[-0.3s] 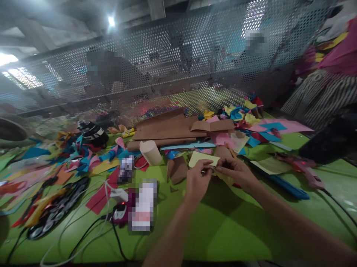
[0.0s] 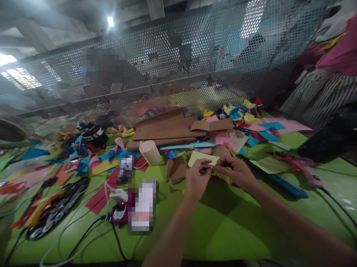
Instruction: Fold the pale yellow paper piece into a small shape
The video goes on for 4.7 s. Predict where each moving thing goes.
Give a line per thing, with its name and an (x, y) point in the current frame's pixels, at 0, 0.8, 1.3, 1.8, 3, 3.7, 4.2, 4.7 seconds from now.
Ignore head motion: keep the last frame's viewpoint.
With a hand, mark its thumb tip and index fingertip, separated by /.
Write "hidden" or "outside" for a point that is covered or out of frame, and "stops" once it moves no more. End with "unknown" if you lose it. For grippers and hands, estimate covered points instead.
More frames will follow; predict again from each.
left hand: (208, 171)/(210, 162) (210, 168)/(213, 165) (209, 168)/(211, 169) (209, 168)/(209, 167) (208, 167)/(209, 169) (211, 169)/(213, 170) (207, 166)/(208, 168) (206, 166)/(207, 165)
right hand: (214, 167)/(217, 169) (215, 164)/(218, 169) (215, 165)/(215, 166) (216, 165)/(218, 167) (217, 164)/(218, 166) (216, 166)/(217, 168) (220, 160)/(217, 158) (217, 166)/(215, 159)

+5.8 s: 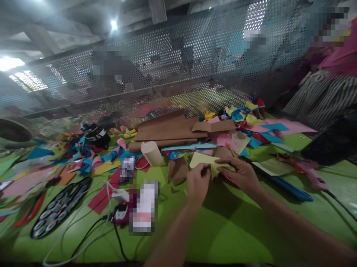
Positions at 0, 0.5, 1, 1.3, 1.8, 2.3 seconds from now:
right hand: (218, 167)/(216, 164) (218, 166)/(217, 166) (221, 165)/(225, 163) (218, 168)/(217, 170) (217, 169)/(216, 168) (218, 166)/(219, 157)

